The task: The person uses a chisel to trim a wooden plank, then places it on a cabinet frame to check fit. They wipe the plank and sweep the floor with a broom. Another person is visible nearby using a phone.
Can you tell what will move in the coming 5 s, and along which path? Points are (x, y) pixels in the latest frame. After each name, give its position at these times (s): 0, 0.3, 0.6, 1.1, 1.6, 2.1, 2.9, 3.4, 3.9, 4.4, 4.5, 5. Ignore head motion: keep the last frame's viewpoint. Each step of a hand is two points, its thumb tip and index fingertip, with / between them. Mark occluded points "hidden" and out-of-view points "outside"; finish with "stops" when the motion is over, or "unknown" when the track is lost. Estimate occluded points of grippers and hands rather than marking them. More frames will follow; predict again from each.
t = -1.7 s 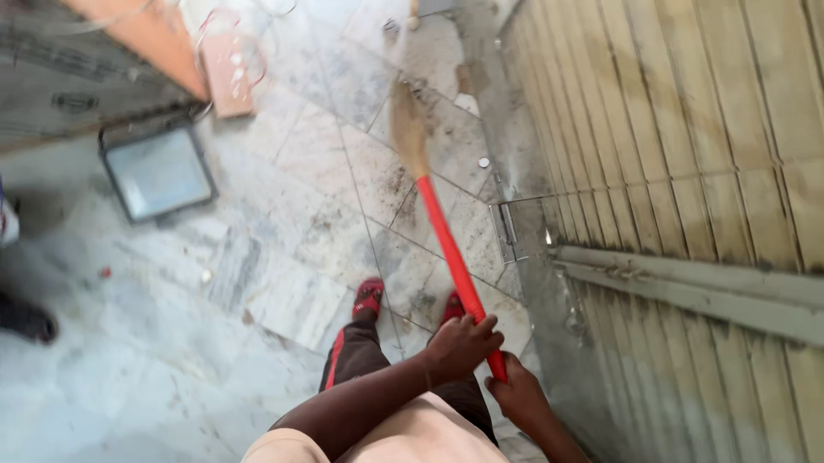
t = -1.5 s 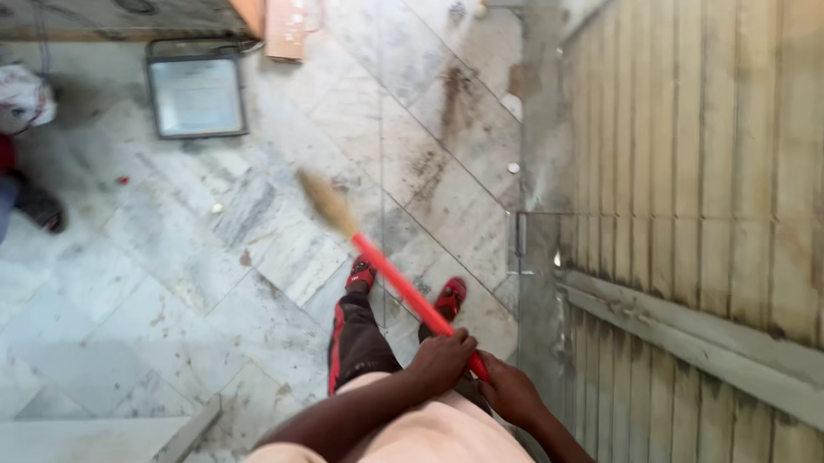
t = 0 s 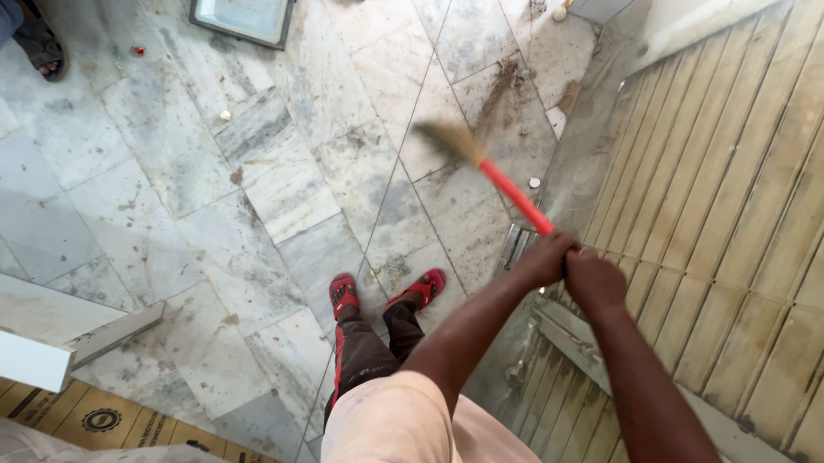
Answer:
grass broom with red handle: (509, 190) (498, 205) (476, 302) (563, 165) (334, 275) (437, 193) (287, 220) (270, 143) (173, 168) (313, 139) (308, 132) (92, 157)
left hand: (571, 263)/(577, 248) (577, 340)/(594, 314) (575, 407)/(582, 362) (608, 273)/(622, 241) (421, 311)/(438, 315) (475, 247)/(482, 263) (355, 250)/(374, 263) (327, 231)/(337, 244) (244, 210)/(261, 224) (334, 216)/(340, 237) (329, 224)/(337, 240) (207, 190)/(223, 198)
right hand: (572, 265)/(573, 264) (586, 335)/(594, 331) (582, 386)/(584, 381) (610, 267)/(617, 261) (435, 339)/(428, 317) (466, 268)/(474, 256) (358, 275)/(362, 260) (318, 260)/(328, 234) (233, 222)/(241, 212) (318, 234)/(334, 231) (313, 246)/(332, 237) (187, 196)/(191, 181)

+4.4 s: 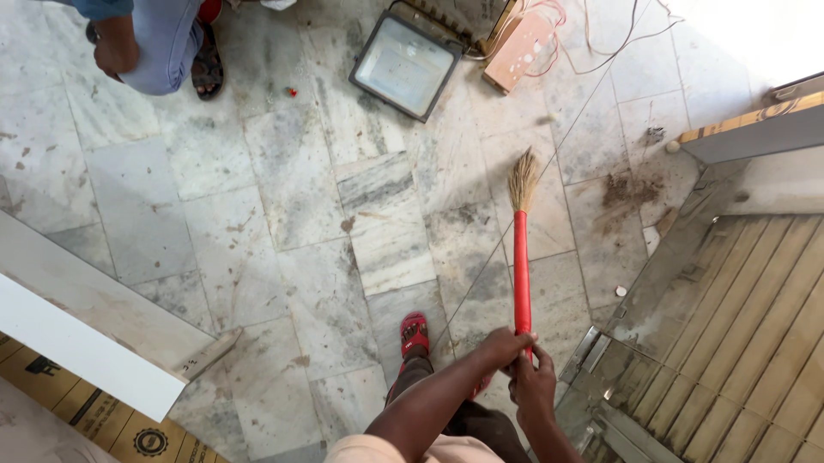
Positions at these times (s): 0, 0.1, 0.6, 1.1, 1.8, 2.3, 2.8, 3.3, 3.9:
grass broom with red handle: (520, 255) (521, 249) (327, 231) (357, 171) (324, 217) outside outside outside outside
left hand: (533, 333)/(526, 350) (531, 342)/(527, 355) (413, 279)/(423, 288) (402, 239)/(395, 249) (216, 241)/(234, 241) outside outside outside outside
right hand: (523, 351)/(525, 345) (520, 363)/(528, 353) (422, 294)/(420, 277) (389, 254)/(385, 259) (347, 236)/(358, 249) outside outside outside outside

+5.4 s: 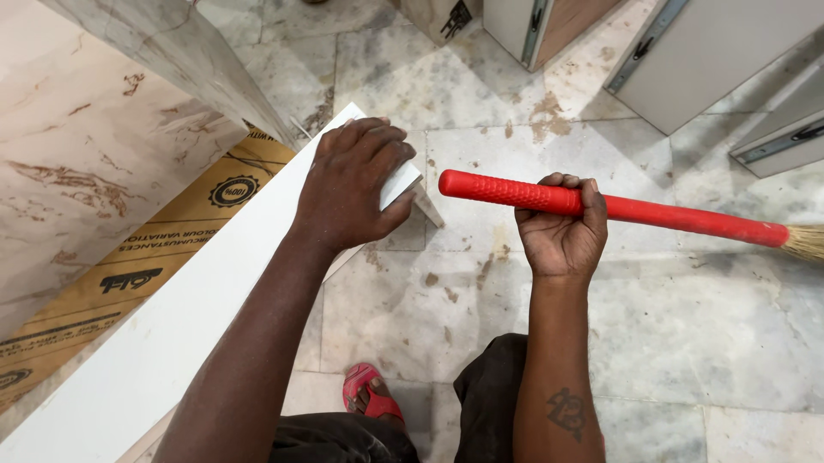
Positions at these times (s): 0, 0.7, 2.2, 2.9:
grass broom with red handle: (650, 213) (641, 219) (687, 235) (729, 228)
left hand: (406, 200)/(407, 153) (403, 156)/(410, 152) (418, 176)/(416, 174) (416, 180)/(415, 179)
right hand: (590, 182)/(585, 189) (593, 187)/(587, 196) (620, 197)/(613, 207) (651, 201)/(642, 210)

